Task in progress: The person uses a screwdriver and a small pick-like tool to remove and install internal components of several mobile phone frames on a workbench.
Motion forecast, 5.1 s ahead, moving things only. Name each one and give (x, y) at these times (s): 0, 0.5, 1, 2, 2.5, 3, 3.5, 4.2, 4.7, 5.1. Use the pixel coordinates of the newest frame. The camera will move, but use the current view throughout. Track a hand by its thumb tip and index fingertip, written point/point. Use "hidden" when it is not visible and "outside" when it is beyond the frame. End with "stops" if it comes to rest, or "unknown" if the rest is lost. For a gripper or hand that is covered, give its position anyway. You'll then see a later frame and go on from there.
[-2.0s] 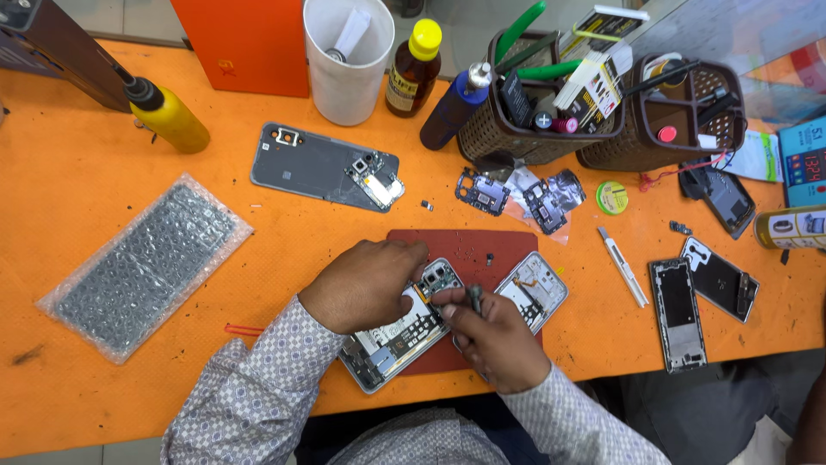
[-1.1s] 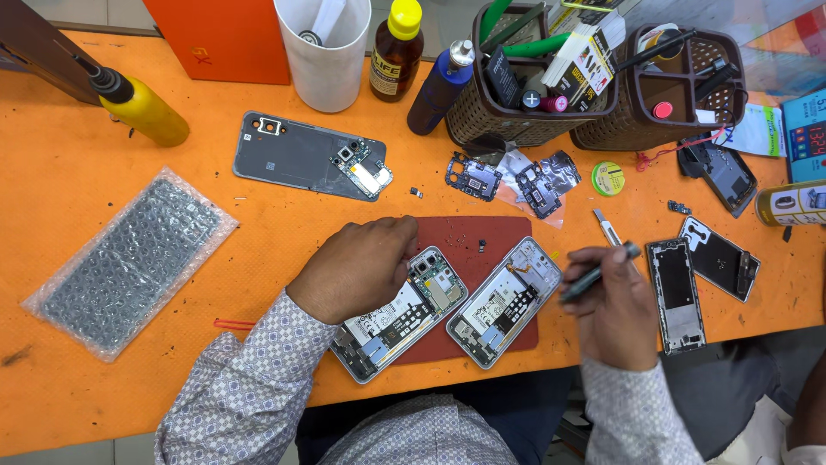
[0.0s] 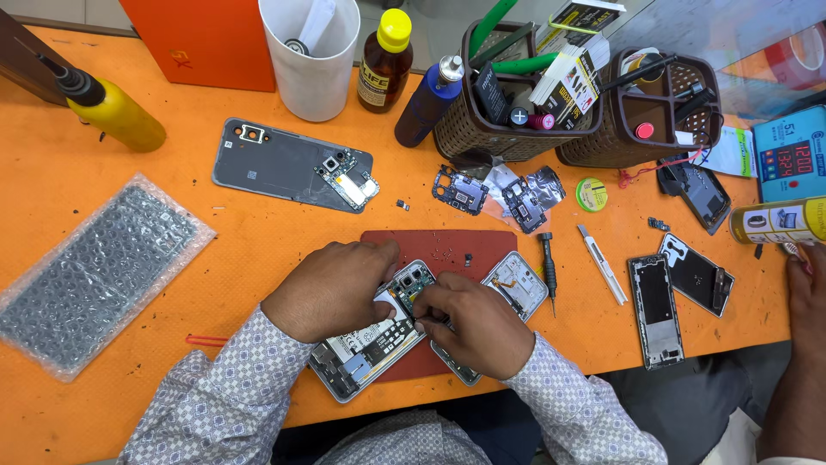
slim white utility knife: (603, 265) (603, 265) (603, 265) (603, 265) (603, 265) (606, 256) (589, 304) (467, 324) (465, 337) (471, 341)
open silver phone frame with battery: (374, 332) (375, 332) (371, 333) (368, 335) (373, 332) (392, 327) stops
left hand: (388, 317)/(381, 277) (390, 318)/(381, 277) (399, 291)/(387, 256) (343, 175)/(359, 163) (414, 253)/(413, 248) (427, 323)/(410, 336) (402, 359)/(402, 306) (393, 345)/(403, 261) (391, 339)/(403, 259) (400, 338)/(408, 261)
right hand: (423, 331)/(423, 316) (422, 330)/(424, 316) (422, 331)/(420, 319) (419, 330)/(417, 318) (425, 341)/(423, 323) (594, 265)/(603, 253) (579, 313)/(584, 292) (462, 329)/(457, 315) (436, 341)/(441, 333) (437, 343)/(433, 328)

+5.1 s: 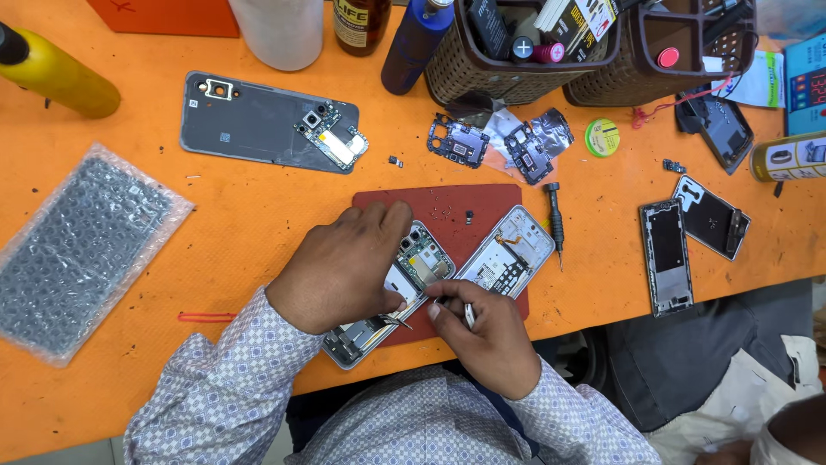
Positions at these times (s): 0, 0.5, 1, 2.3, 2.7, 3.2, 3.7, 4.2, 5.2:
slim white utility knife: (469, 313) (469, 315) (476, 332) (467, 273) (453, 258) (447, 255) (525, 283) (468, 293) (479, 292)
right hand: (434, 310)/(430, 295) (436, 312)/(425, 294) (444, 303)/(427, 294) (452, 268)/(450, 254) (452, 257)/(446, 239) (452, 260)/(451, 238) (521, 281)/(499, 252) (448, 273)/(444, 247) (450, 265)/(444, 247)

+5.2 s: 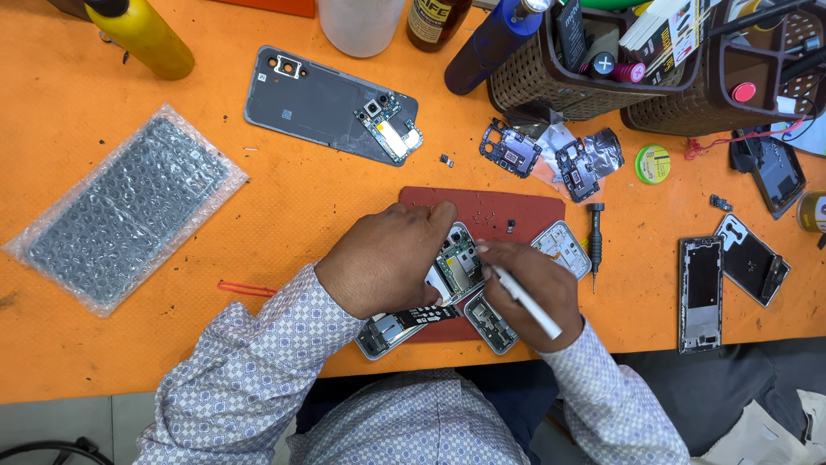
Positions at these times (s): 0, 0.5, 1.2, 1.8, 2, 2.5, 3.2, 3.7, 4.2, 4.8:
slim white utility knife: (524, 301) (541, 258) (542, 265) (534, 177) (482, 175) (488, 179) stops
open silver phone frame with battery: (421, 293) (422, 291) (421, 292) (419, 303) (417, 301) (418, 298) (423, 294) (294, 260) stops
open silver phone frame with battery: (527, 288) (527, 288) (527, 288) (527, 288) (527, 288) (527, 288) (527, 288) (527, 288) (539, 283) (485, 310)
green phone motherboard with cameras: (461, 260) (461, 260) (461, 260) (525, 201) (550, 178) (510, 252) (580, 283) (586, 274) (594, 284) (557, 283)
left hand: (426, 303)/(434, 230) (427, 303)/(436, 229) (427, 303)/(437, 228) (447, 280)/(457, 254) (445, 276)/(452, 255) (464, 277)/(452, 228) (417, 348)/(413, 255) (313, 303)/(251, 242) (542, 331)/(549, 253) (497, 357)/(473, 258)
right hand: (491, 270)/(488, 251) (502, 250)/(495, 236) (502, 254)/(496, 237) (512, 183)/(528, 197) (494, 223)/(509, 204) (516, 277)/(521, 264) (601, 304)/(594, 292) (599, 298)/(601, 279) (612, 305)/(608, 294) (586, 297)/(580, 282)

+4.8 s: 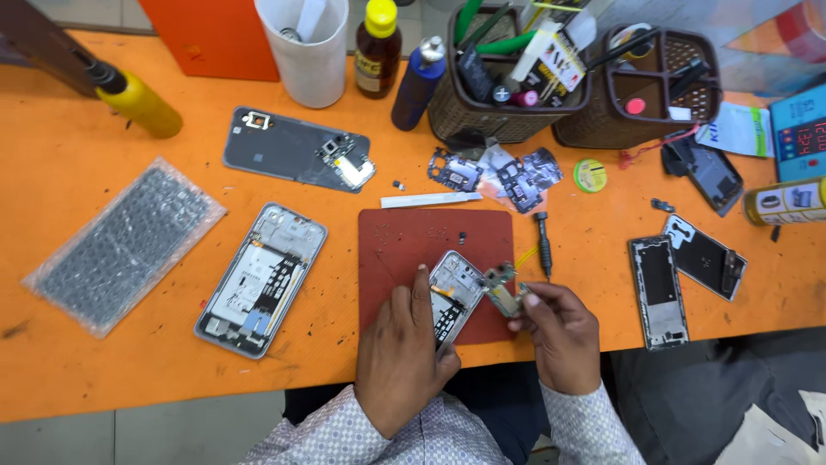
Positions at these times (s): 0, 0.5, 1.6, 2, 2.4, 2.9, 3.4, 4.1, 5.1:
green phone motherboard with cameras: (503, 289) (452, 280) (456, 282) (456, 283) (455, 281) stops
left hand: (448, 359)/(416, 270) (436, 341)/(418, 278) (423, 293)/(421, 277) (421, 297)/(416, 280) (425, 294)/(418, 274) (440, 300)/(426, 265) (441, 294)/(427, 269) (444, 289)/(425, 269) (431, 315)/(419, 265)
right hand: (533, 300)/(528, 287) (485, 284)/(479, 276) (481, 292)/(478, 284) (479, 301)/(484, 281) (472, 306)/(477, 291) (463, 327)/(464, 305) (462, 321)/(469, 289) (461, 313)/(462, 287) (493, 321)/(497, 303)

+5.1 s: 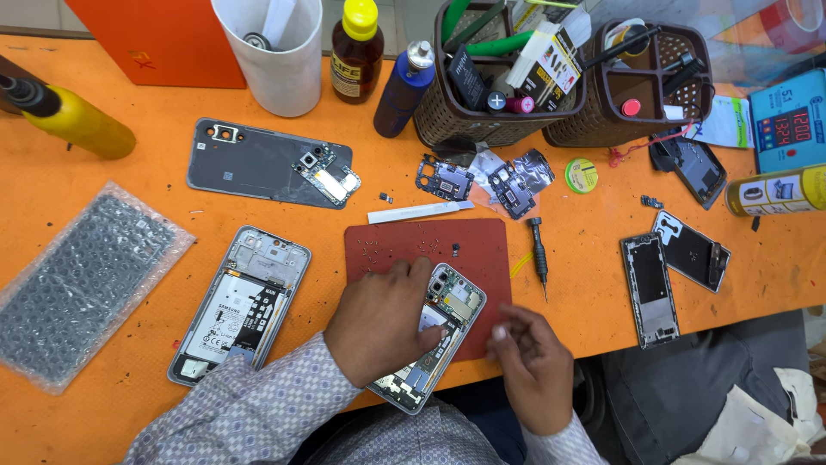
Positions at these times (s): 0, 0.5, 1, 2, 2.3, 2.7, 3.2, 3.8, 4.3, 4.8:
open silver phone frame with battery: (429, 338) (440, 345) (457, 315) (454, 328) (452, 325) (449, 320) (448, 327) stops
green phone motherboard with cameras: (457, 294) (465, 295) (466, 266) (468, 280) (463, 278) (459, 272) (458, 279) stops
left hand: (435, 335)/(420, 281) (438, 321)/(420, 285) (463, 281)/(455, 256) (459, 293)/(458, 281) (457, 286)/(454, 283) (454, 279)/(452, 273) (456, 285)/(449, 276) (458, 288)/(448, 284) stops
right hand: (497, 334)/(500, 314) (446, 395)/(440, 377) (472, 360)/(461, 341) (461, 274)/(474, 261) (470, 274)/(472, 259) (488, 294)/(477, 272) (481, 270)/(474, 270) (486, 303)/(476, 283) (489, 302)/(479, 283) (479, 309)/(473, 286)

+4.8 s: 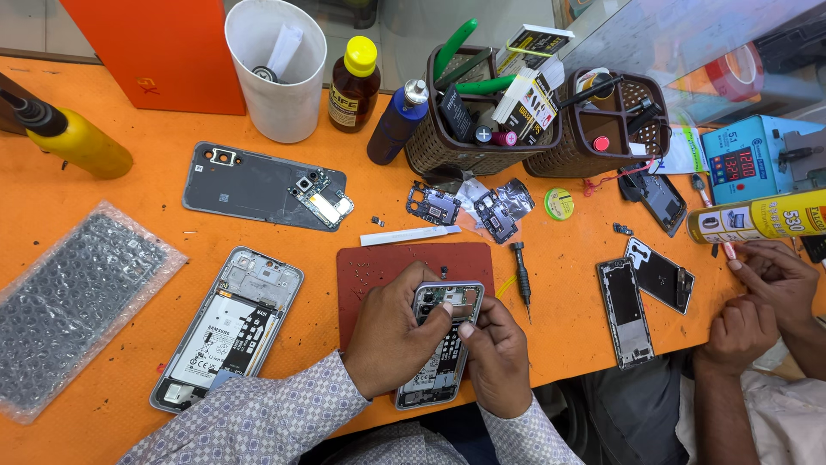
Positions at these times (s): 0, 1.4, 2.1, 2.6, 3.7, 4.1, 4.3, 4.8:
dark precision screwdriver: (521, 276) (521, 276) (521, 276) (521, 276) (524, 284) (485, 275) (489, 277) (517, 305)
open silver phone frame with battery: (439, 345) (455, 335) (451, 335) (449, 337) (418, 357) stops
green phone motherboard with cameras: (448, 302) (469, 295) (465, 295) (463, 294) (457, 335) stops
left hand: (448, 307)/(439, 301) (450, 322)/(462, 289) (446, 320)/(457, 293) (443, 323)/(448, 280) (428, 337)/(429, 295) (417, 259)/(416, 259) (419, 262)/(416, 260) (420, 288)/(413, 280)
right hand: (466, 326)/(460, 304) (480, 317)/(479, 297) (463, 309)/(469, 292) (458, 306)/(467, 288) (530, 279)/(549, 260) (477, 276)/(509, 254) (482, 277)/(514, 257) (519, 295)/(543, 290)

